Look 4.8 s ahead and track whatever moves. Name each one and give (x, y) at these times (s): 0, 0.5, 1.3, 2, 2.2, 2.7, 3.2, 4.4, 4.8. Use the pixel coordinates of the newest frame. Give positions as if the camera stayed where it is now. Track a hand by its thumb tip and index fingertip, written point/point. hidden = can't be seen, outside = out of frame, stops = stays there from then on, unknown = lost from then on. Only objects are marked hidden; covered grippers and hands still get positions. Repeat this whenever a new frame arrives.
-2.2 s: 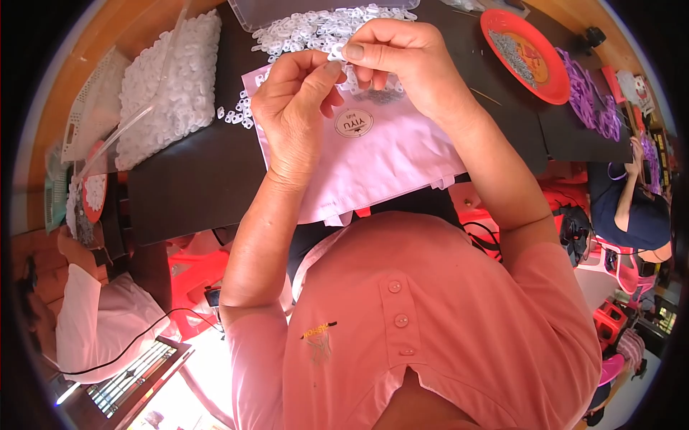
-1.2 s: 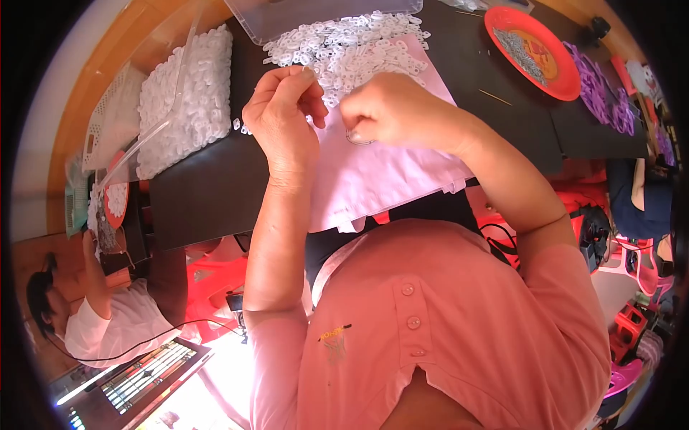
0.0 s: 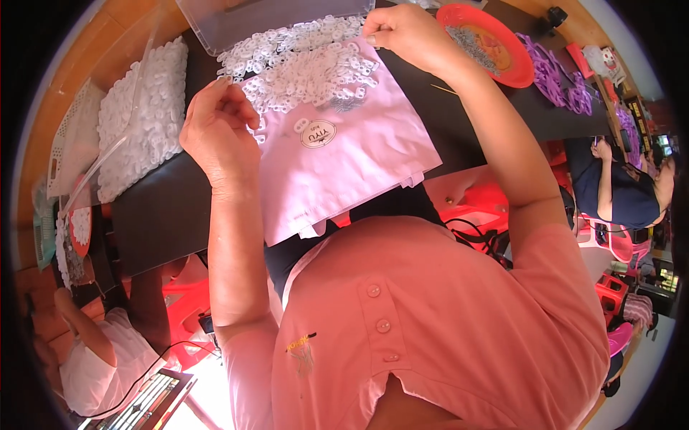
small white plastic clip: hidden hidden (254, 92) (276, 82) (294, 60) (297, 64) (301, 66) (292, 73) (301, 73)
left hand: (219, 84)/(229, 82) (230, 85)/(240, 85) (236, 75)/(247, 69) (238, 78)/(250, 74) (272, 76)/(280, 77) (278, 78)/(284, 79) (284, 80)/(292, 84) (297, 82)/(295, 84) (311, 84)/(294, 73)
right hand: (366, 31)/(374, 32) (340, 52)/(326, 47) (271, 120)/(275, 117) (286, 85)/(271, 81) (301, 54)/(282, 53) (305, 57)/(284, 56) (314, 58)/(290, 59) (301, 65)/(301, 78) (306, 60)/(306, 75)

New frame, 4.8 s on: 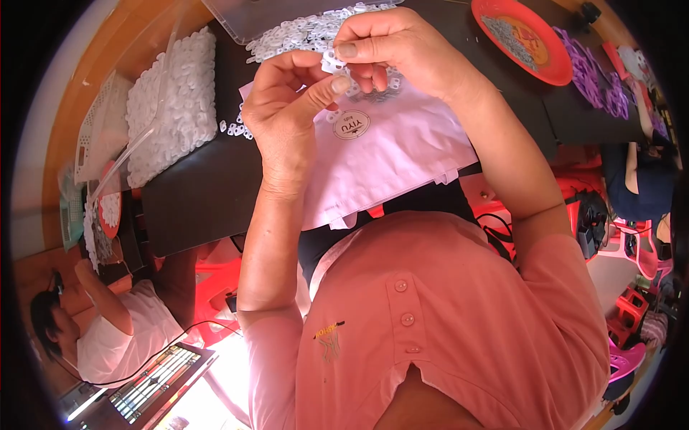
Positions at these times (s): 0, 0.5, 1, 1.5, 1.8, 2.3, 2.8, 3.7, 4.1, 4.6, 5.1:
small white plastic clip: (332, 62) (332, 70) (327, 85) (328, 96) (324, 88) hidden hidden hidden hidden hidden hidden
left hand: (342, 74)/(324, 62) (351, 83)/(327, 61) (343, 93)/(321, 74) (348, 104)/(321, 90) (350, 96)/(323, 82) (102, 88)/(94, 86) (319, 129)/(318, 122) (379, 96)/(378, 93) (336, 78)/(342, 77) (327, 76)/(340, 73) (316, 86)/(335, 88)
right hand: (337, 49)/(338, 64) (336, 58)/(341, 74) (332, 74)/(343, 93) (337, 88)/(345, 105) (331, 79)/(335, 98) outside/(366, 21) (364, 3)/(366, 23) outside/(391, 5) (361, 30)/(377, 47) (356, 80)/(348, 67) (351, 68)/(343, 63)

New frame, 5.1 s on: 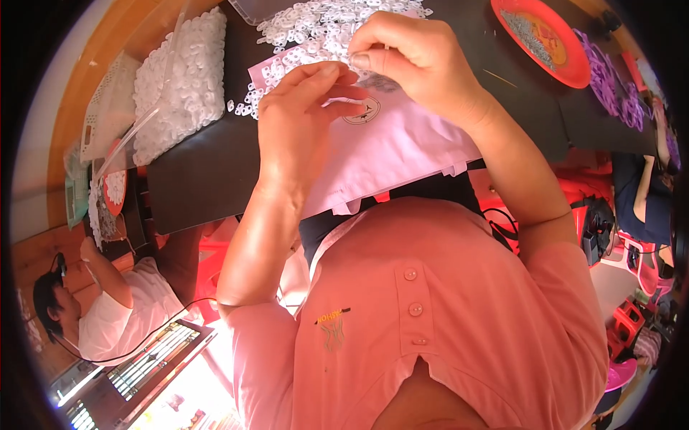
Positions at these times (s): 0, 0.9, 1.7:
left hand: (327, 69)/(347, 71) (271, 116)/(269, 113) (286, 133)/(295, 117)
right hand: (365, 52)/(357, 47) (366, 58)/(367, 56) (360, 66)/(364, 61)

